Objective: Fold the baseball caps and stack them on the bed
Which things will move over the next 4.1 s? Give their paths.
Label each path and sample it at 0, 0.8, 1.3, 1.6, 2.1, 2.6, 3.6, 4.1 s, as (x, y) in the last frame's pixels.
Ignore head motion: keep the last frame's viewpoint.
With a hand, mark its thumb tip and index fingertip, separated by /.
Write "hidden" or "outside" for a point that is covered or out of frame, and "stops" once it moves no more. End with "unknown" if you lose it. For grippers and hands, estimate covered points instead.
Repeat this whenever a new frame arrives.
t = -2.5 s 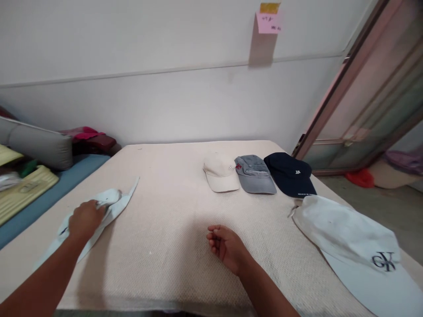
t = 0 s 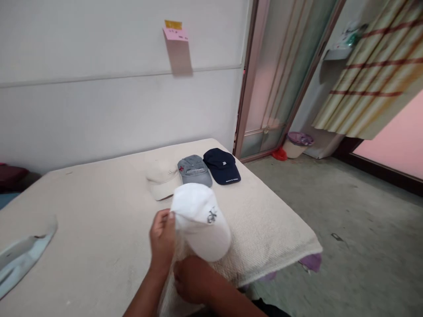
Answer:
white cap with CK logo: (200, 218) (112, 295) (132, 280) (135, 281) (139, 275) (134, 276) (146, 305) (151, 305)
left hand: (173, 214)/(174, 214) (75, 277)/(87, 262) (112, 257)/(128, 256) (113, 263)/(121, 254) (104, 252)/(114, 238) (111, 248)/(123, 237) (141, 251)/(145, 250) (144, 251)/(147, 258)
right hand: (177, 283)/(179, 281) (147, 234)/(141, 251) (151, 229)/(144, 226) (152, 230)/(145, 226) (158, 229)/(157, 235) (151, 231)/(148, 219) (139, 252)/(138, 247) (147, 247)/(146, 252)

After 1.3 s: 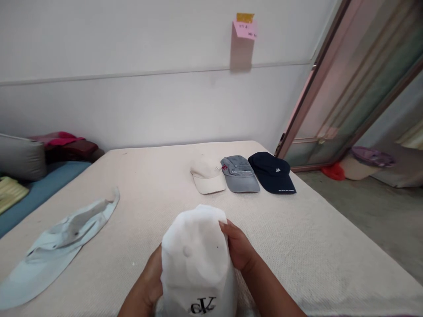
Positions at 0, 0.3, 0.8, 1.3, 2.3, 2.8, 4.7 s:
white cap with CK logo: (197, 266) (202, 268) (202, 263) (203, 263) (210, 296) (214, 297) (192, 261)
left hand: (179, 238)/(189, 240) (183, 244)/(187, 238) (173, 231)/(176, 220) (180, 229)/(184, 221) (201, 240)/(204, 240) (205, 241)/(207, 248) (155, 224)/(171, 220)
right hand: (219, 222)/(206, 216) (221, 223)/(209, 217) (219, 223)/(216, 229) (226, 225)/(219, 211) (202, 241)/(200, 236) (206, 237)/(206, 243) (214, 219)/(206, 215)

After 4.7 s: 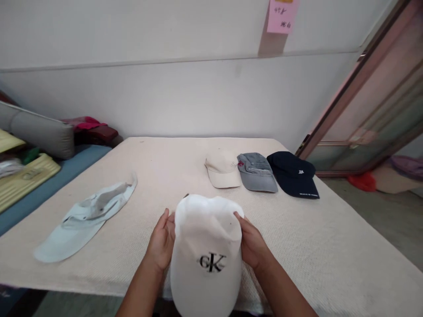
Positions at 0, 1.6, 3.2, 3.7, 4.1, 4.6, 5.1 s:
white cap with CK logo: (208, 249) (211, 231) hidden hidden (124, 212) stops
beige baseball cap: (222, 169) (222, 169) (222, 169) (222, 169) (222, 169) (223, 168) (222, 207)
left hand: (174, 209)/(188, 207) (172, 235)/(180, 222) unknown

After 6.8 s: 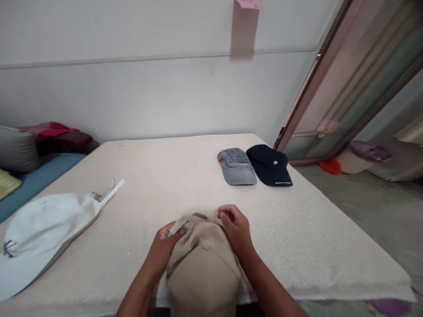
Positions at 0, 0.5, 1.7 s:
beige baseball cap: (202, 267) (213, 285) (205, 268)
left hand: (187, 228)/(190, 223) (205, 234)/(208, 243) (177, 220)/(184, 223)
right hand: (221, 216)/(218, 214) (204, 231)/(198, 232) (222, 211)/(215, 224)

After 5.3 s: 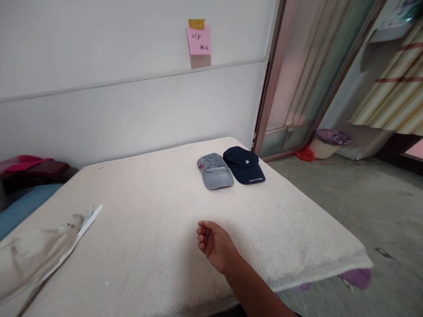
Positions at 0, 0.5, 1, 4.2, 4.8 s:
gray denim cap: (215, 171) (215, 171) (215, 171) (193, 274) (193, 278)
right hand: (203, 223)/(201, 225) (209, 222)/(207, 223) (228, 216)/(226, 216) unknown

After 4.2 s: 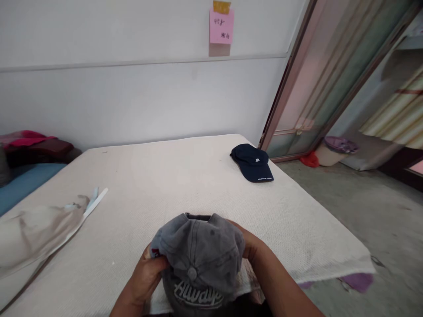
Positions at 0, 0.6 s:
left hand: (175, 261)/(174, 238) (174, 235)/(182, 230)

